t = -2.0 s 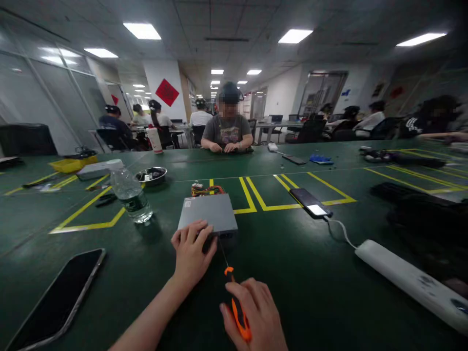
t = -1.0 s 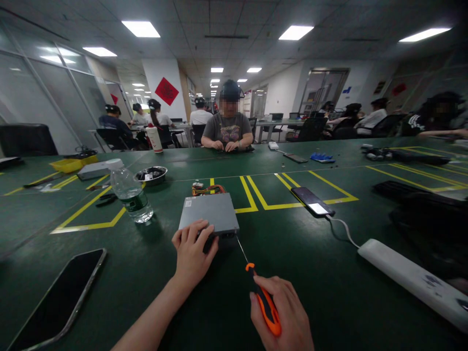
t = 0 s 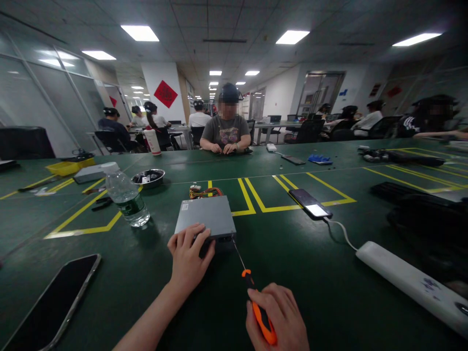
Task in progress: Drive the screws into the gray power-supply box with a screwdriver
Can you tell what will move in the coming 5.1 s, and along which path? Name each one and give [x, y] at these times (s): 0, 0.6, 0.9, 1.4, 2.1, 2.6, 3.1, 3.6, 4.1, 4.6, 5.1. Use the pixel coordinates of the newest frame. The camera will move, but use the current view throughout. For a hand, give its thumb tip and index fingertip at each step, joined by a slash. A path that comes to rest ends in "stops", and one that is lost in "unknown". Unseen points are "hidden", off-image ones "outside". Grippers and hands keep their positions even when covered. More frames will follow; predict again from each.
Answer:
orange and black screwdriver: [251, 285] [253, 284] [254, 284] [253, 283] [247, 287] [250, 287] [252, 285] [255, 287] [234, 289] [234, 286] [229, 288]
right hand: [255, 303]/[246, 296] [253, 301]/[251, 288] [256, 299]/[253, 287] [256, 300]/[255, 286] [252, 307]/[241, 292] [252, 302]/[247, 286] [255, 301]/[252, 285] [257, 304]/[254, 287] [238, 302]/[232, 287] [239, 301]/[235, 288] [232, 320]/[226, 295]

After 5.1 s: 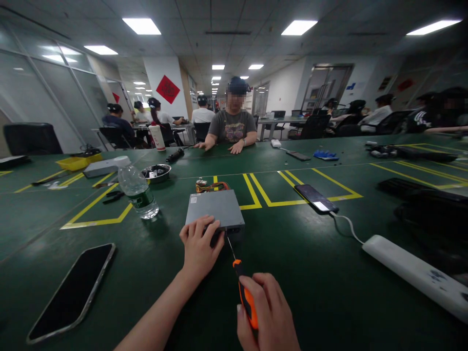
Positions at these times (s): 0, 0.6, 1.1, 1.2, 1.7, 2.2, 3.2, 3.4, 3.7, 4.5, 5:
orange and black screwdriver: [241, 274] [241, 277] [240, 276] [244, 275] [244, 275] [246, 274] [264, 273] stops
right hand: [245, 303]/[239, 280] [242, 311]/[233, 291] [247, 301]/[237, 285] [246, 300]/[239, 282] [247, 299]/[239, 283] [247, 299]/[244, 281] [268, 293]/[266, 276] [268, 294]/[266, 277] [270, 292]/[264, 276] [272, 293]/[265, 276] [271, 297]/[263, 278]

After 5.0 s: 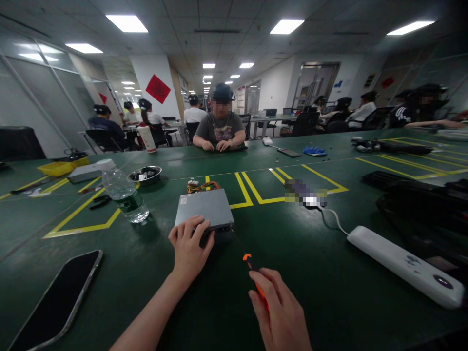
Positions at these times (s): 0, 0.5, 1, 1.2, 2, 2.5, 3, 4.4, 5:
right hand: [256, 293]/[251, 275] [253, 294]/[250, 274] [251, 293]/[249, 273] [253, 293]/[246, 278] [255, 291]/[248, 274] [252, 288]/[244, 275] [252, 288]/[242, 276] [251, 282]/[244, 270] [254, 282]/[250, 267]

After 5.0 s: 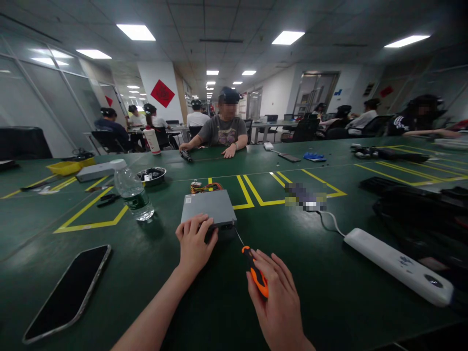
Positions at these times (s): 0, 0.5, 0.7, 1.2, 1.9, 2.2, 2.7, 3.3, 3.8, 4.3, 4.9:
orange and black screwdriver: [251, 259] [239, 261] [237, 261] [234, 262] [233, 264] [234, 265] [232, 267] [230, 268] [232, 267] [233, 263] [234, 263]
right hand: [256, 273]/[252, 260] [245, 276]/[239, 262] [244, 275]/[239, 262] [241, 278]/[230, 270] [240, 286]/[231, 269] [233, 288]/[231, 270] [230, 289]/[227, 273] [235, 289]/[227, 272] [230, 288]/[231, 267] [239, 284]/[236, 265] [240, 283]/[235, 264]

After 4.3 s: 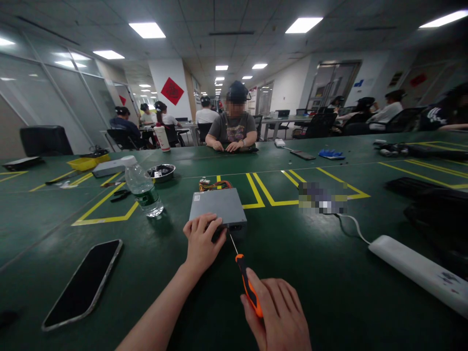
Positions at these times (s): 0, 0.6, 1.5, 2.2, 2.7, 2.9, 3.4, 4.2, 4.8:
orange and black screwdriver: [244, 269] [245, 269] [241, 272] [240, 271] [240, 268] [238, 271] [238, 272] [237, 275] [261, 270]
right hand: [250, 293]/[247, 271] [251, 292]/[246, 270] [241, 293]/[237, 278] [246, 297]/[231, 279] [242, 295]/[231, 281] [238, 297]/[231, 284] [241, 297]/[235, 278] [232, 294]/[236, 284] [264, 287]/[262, 271]

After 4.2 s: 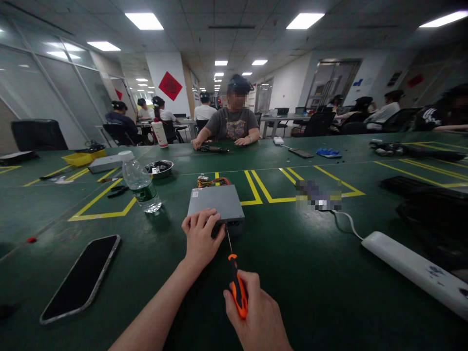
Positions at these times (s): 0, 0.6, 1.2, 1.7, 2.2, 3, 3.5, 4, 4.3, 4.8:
orange and black screwdriver: [235, 269] [258, 263] [261, 259] [258, 260] [261, 259] [263, 257] [260, 259] stops
right hand: [229, 287]/[234, 277] [261, 280]/[260, 265] [264, 278]/[261, 262] [259, 281]/[252, 272] [265, 281]/[265, 267] [268, 279]/[261, 267] [261, 284]/[255, 270] [262, 286]/[256, 271] [263, 285]/[253, 270] [265, 280]/[260, 262]

